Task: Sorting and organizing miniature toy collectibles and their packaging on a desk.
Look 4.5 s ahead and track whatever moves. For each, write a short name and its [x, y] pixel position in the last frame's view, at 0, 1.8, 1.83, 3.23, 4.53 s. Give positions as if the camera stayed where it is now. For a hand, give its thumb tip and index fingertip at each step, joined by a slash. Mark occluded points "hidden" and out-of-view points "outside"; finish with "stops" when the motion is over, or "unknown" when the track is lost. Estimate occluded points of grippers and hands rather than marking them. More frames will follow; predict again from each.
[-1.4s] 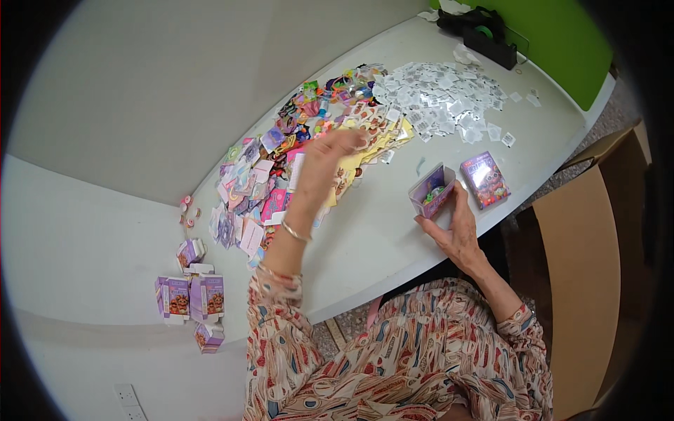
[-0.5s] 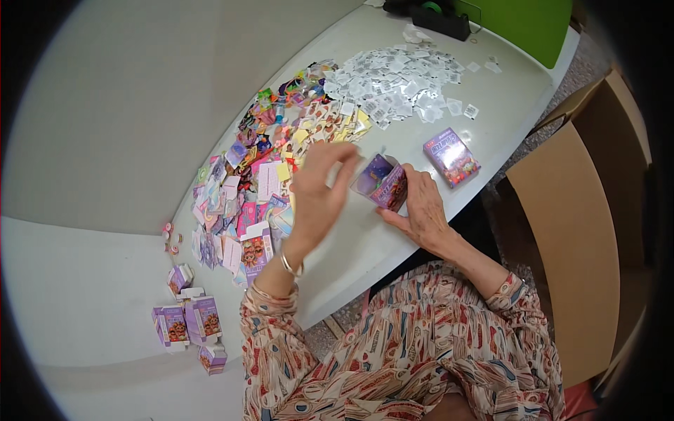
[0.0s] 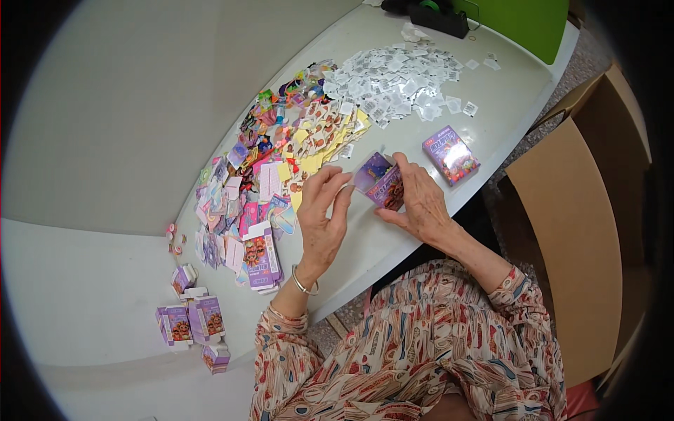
purple toy box: [381, 182] [390, 195] [390, 195] [394, 205] [464, 148]
purple toy box: [260, 256] [260, 256] [260, 256] [260, 256] [331, 201]
left hand: [348, 188]/[346, 175] [375, 195]/[374, 175] [375, 193]/[375, 176] [378, 203]/[378, 187] [344, 220]/[303, 183]
right hand: [385, 211]/[399, 151] [386, 219]/[393, 164] [386, 219]/[393, 165] [387, 222]/[391, 172] [360, 222]/[359, 206]

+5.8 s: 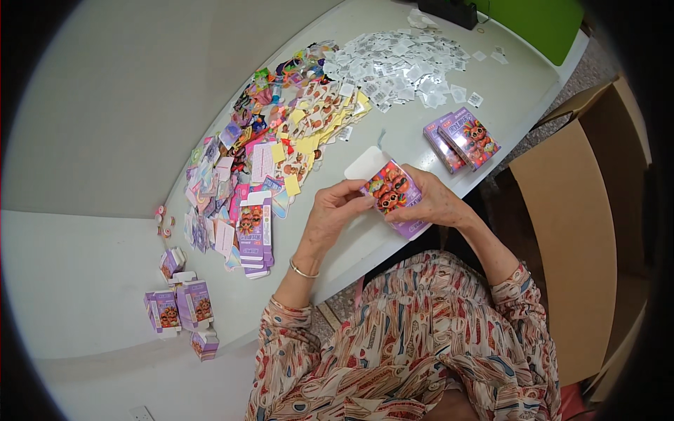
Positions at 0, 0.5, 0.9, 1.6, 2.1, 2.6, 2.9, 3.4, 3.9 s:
purple toy box: [394, 194] [396, 204] [395, 202] [394, 204] [394, 210] [402, 216] [389, 195] [386, 181] [366, 188]
left hand: [370, 203]/[366, 171] [380, 222]/[383, 178] [371, 197]/[370, 173] [366, 200]/[373, 184] [368, 194]/[374, 189] [369, 205]/[368, 189] [366, 198]/[370, 188] [293, 183]/[281, 180] [312, 182]/[312, 169]
right hand: [389, 219]/[387, 185] [397, 233]/[395, 201] [393, 228]/[394, 195] [394, 232]/[395, 199] [396, 238]/[390, 200] [401, 227]/[396, 178] [388, 231]/[389, 165] [392, 209]/[404, 152] [381, 213]/[382, 159]

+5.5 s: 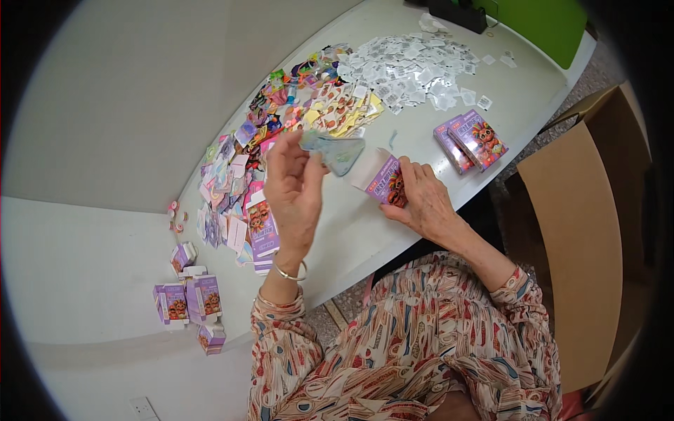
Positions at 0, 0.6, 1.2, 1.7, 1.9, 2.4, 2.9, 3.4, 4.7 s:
purple toy box: [384, 180] [409, 176] [408, 181] [408, 179] [407, 180] [402, 169] [401, 176] stops
left hand: [318, 155]/[300, 130] [377, 124]/[377, 120] [392, 105]/[382, 98] [389, 97]/[386, 97] [394, 103]/[393, 101] [359, 123]/[361, 116] [379, 168]/[384, 153] [303, 141]/[298, 138] [289, 117]/[289, 119]
right hand: [388, 209]/[402, 160] [404, 204]/[427, 157] [401, 209]/[425, 163] [402, 206]/[426, 161] [400, 207]/[424, 164] [398, 199]/[421, 153] [395, 201]/[413, 156] stops

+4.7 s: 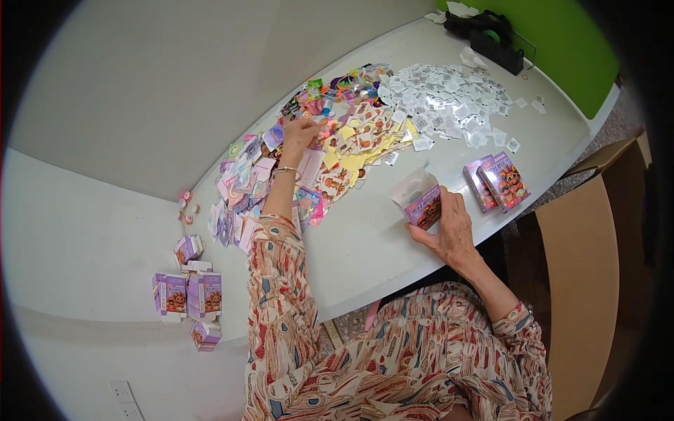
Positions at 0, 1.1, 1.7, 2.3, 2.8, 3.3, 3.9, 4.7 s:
purple toy box: [421, 203] [420, 203] [424, 202] [428, 203] [433, 213] [431, 218] [466, 196] [466, 196]
purple toy box: [286, 229] [286, 229] [286, 229] [286, 229] [286, 229] [286, 229] [284, 228] [396, 215]
left hand: [319, 128]/[319, 131] [411, 180]/[413, 171] [390, 194]/[390, 183] [414, 213]/[418, 192] [413, 204]/[414, 190] [413, 228]/[420, 198] [303, 238]/[268, 213] [391, 256]/[363, 206]
right hand: [412, 228]/[436, 185] [409, 226]/[433, 184] [409, 228]/[439, 172] [412, 229]/[432, 176] [418, 232]/[439, 186] [416, 235]/[439, 187] [418, 226]/[433, 183] [378, 236]/[401, 197]

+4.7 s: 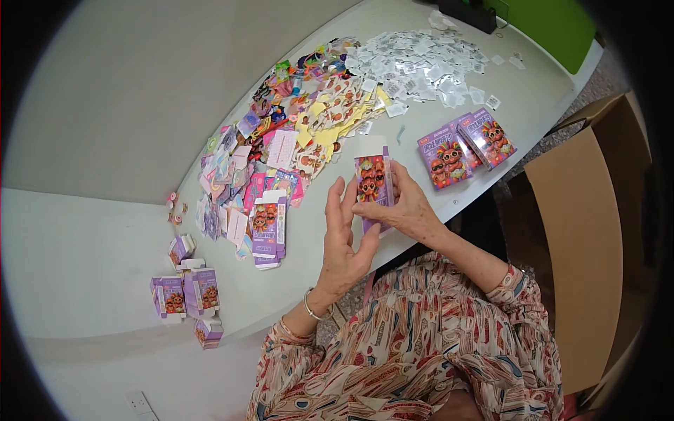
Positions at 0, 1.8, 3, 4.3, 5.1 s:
purple toy box: [373, 184] [401, 206] [401, 210] [369, 197] [376, 186]
left hand: [374, 228]/[339, 179] [385, 225]/[377, 178] [373, 219]/[377, 196] [294, 157]/[292, 158] [293, 148]/[293, 150]
right hand: [358, 209]/[380, 166] [393, 237]/[396, 194] [394, 243]/[399, 201] [386, 224]/[394, 171] [386, 217]/[398, 162]

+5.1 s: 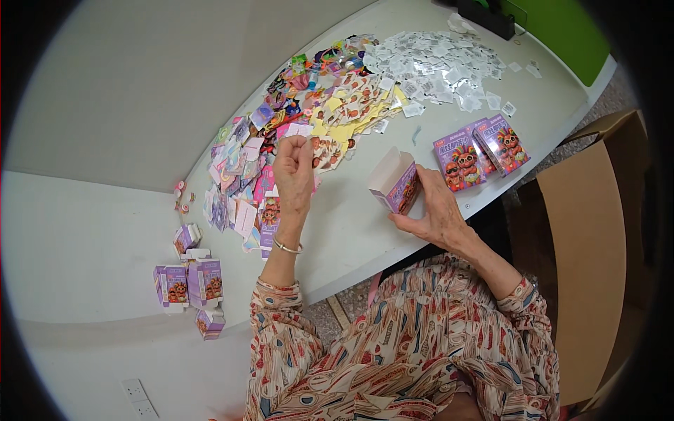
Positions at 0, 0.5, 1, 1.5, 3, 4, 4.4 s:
purple toy box: [397, 183] [396, 184] [397, 187] [362, 197] [398, 200] [394, 188] [392, 186]
small cartoon sticker: hidden [326, 135] [334, 147] [364, 154] hidden hidden hidden
left hand: [310, 141]/[310, 143] [307, 134]/[307, 133] [320, 141]/[321, 138] [348, 153]/[349, 148] [402, 103]/[397, 99] [302, 156]/[283, 148] [275, 139]/[275, 136]
right hand: [399, 216]/[415, 163] [398, 215]/[415, 164] [398, 223]/[415, 167] [377, 246]/[368, 179] [400, 230]/[425, 182] [396, 216]/[416, 169] [395, 214]/[416, 169]

